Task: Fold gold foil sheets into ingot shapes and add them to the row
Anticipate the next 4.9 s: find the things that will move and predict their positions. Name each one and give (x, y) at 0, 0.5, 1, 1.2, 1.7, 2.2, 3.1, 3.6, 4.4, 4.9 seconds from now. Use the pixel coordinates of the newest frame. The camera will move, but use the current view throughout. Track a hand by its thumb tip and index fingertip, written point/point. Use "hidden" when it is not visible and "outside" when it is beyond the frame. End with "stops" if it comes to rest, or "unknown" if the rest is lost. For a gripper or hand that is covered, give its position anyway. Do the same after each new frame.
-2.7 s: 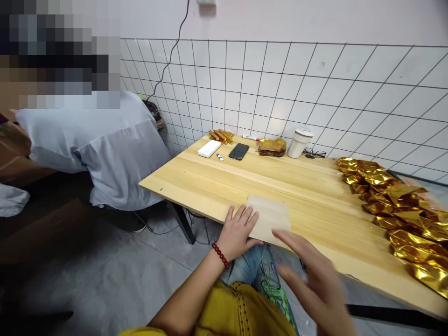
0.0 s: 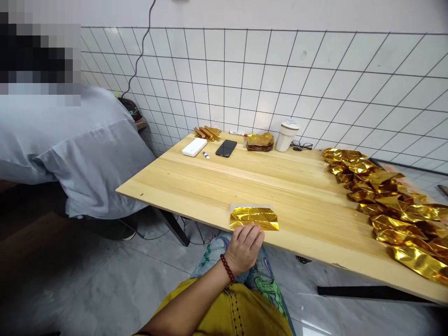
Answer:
gold foil sheet with beige back: (254, 217) (253, 218) (254, 219) (254, 218) (257, 219) (252, 219) (252, 222) (253, 229) (248, 244) (247, 242)
left hand: (257, 245)/(264, 233) (256, 247)/(264, 234) (256, 246)/(265, 234) (258, 250)/(263, 234) (243, 222)/(248, 207) (238, 221)/(242, 210) (245, 236)/(243, 228) (239, 259)/(240, 253) (247, 245)/(253, 246) (239, 240)/(251, 240)

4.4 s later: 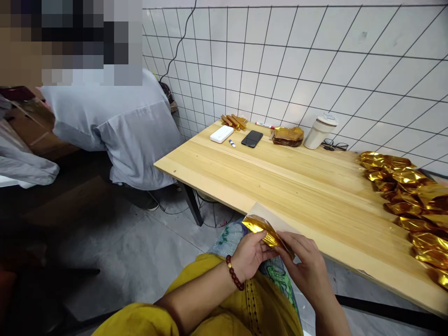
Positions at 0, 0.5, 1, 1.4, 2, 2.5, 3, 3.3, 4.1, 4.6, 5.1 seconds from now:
gold foil sheet with beige back: (270, 231) (269, 228) (268, 229) (275, 233) (279, 229) (267, 224) (273, 227) (275, 234) (268, 229) stops
left hand: (268, 232)/(273, 233) (262, 224)/(274, 227) (264, 228)/(271, 223) (267, 230)/(274, 224) (264, 244)/(270, 217) (262, 222)/(260, 220) (270, 232)/(272, 228) (276, 235)/(279, 228) (261, 219)/(274, 219) (244, 212)/(272, 214) (266, 221)/(270, 216)
right hand: (279, 248)/(277, 234) (280, 257)/(269, 244) (272, 269)/(272, 253) (285, 256)/(285, 240) (291, 245)/(287, 235) (279, 273)/(273, 261) (281, 249)/(287, 236) (290, 242)/(287, 239) (278, 256)/(269, 243) (277, 258)/(265, 245) (296, 256)/(300, 234)

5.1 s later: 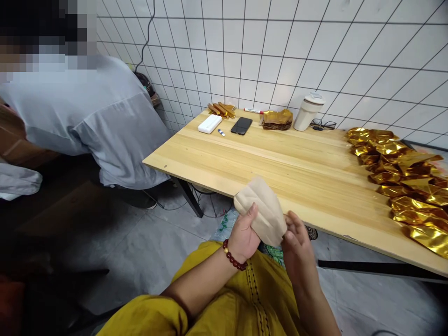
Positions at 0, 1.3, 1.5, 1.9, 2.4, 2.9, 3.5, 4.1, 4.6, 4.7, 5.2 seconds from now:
gold foil sheet with beige back: (262, 211) (280, 165) (281, 158) (282, 168) (280, 173) (277, 175) (276, 176) stops
left hand: (257, 204)/(262, 199) (270, 160)/(267, 161) (273, 152)/(270, 154) (276, 169)/(274, 160) (274, 180)/(278, 167) (265, 174)/(268, 171) (262, 176)/(266, 173) (256, 175)/(261, 176) (255, 176)/(262, 179) (252, 177)/(261, 180) (263, 176)/(256, 168)

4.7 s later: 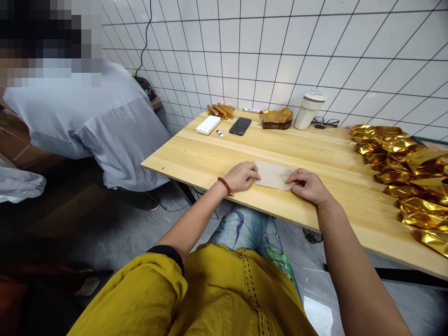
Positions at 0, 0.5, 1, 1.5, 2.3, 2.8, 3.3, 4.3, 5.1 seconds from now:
gold foil sheet with beige back: (273, 175) (272, 176) (278, 169) (300, 156) (290, 158) (295, 151) (283, 143) (285, 145) (280, 147)
left hand: (251, 178)/(259, 181) (261, 176)/(255, 168) (267, 169)/(257, 165) (284, 153)/(278, 148) (282, 150)/(278, 149) (291, 148)/(291, 146) (277, 139)/(278, 137) (281, 147)/(283, 144) (265, 140)/(269, 139)
right hand: (292, 187)/(286, 184) (284, 183)/(287, 184) (287, 176)/(305, 156) (302, 166)/(305, 163) (292, 166)/(294, 161) (296, 162)/(299, 157) (291, 146)/(293, 143) (290, 151)/(292, 148) (287, 153)/(287, 155)

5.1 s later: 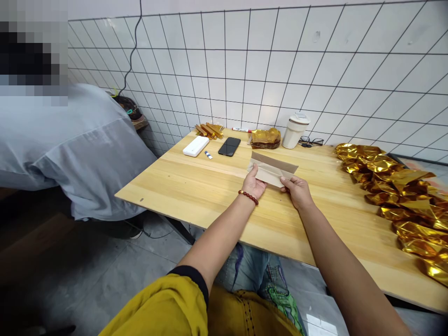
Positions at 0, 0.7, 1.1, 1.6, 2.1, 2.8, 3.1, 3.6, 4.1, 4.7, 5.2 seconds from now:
gold foil sheet with beige back: (272, 171) (271, 169) (267, 173) (267, 174) (267, 176) (266, 176) (265, 172) (259, 170) (265, 171) (265, 174) (268, 169)
left hand: (256, 163)/(260, 162) (263, 166)/(267, 164) (263, 168)/(265, 164) (268, 168)/(271, 164) (266, 164)/(267, 166) (252, 160)/(257, 163) (261, 161)/(265, 164) (263, 166)/(265, 165) (270, 167)/(271, 166) (252, 161)/(254, 162) (272, 167)/(269, 166)
right hand: (279, 178)/(279, 179) (278, 178)/(277, 177) (283, 178)/(281, 169) (277, 178)/(280, 177) (276, 179)/(279, 181) (275, 180)/(275, 181) (274, 180)/(275, 180) (277, 180)/(274, 178) (277, 178)/(277, 182) (275, 180)/(276, 180) (278, 177)/(281, 179)

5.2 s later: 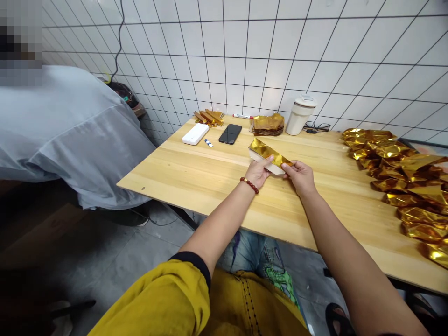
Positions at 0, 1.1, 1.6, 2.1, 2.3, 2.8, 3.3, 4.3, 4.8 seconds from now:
gold foil sheet with beige back: (270, 157) (267, 164) (270, 162) (271, 158) (270, 159) (265, 160) (265, 160) (259, 158) (273, 160)
left hand: (274, 154)/(271, 154) (258, 147)/(260, 148) (256, 149)/(258, 148) (277, 157)/(275, 157) (266, 150)/(266, 150) (247, 148)/(253, 146) (247, 147)/(253, 145) (267, 155)/(266, 153) (281, 172)/(275, 159)
right hand: (281, 165)/(283, 166) (278, 169)/(279, 176) (283, 164)/(282, 169) (282, 165)/(282, 166) (277, 168)/(279, 168) (279, 166)/(281, 165) (279, 166)/(281, 165) (265, 178)/(269, 158) (279, 166)/(281, 167)

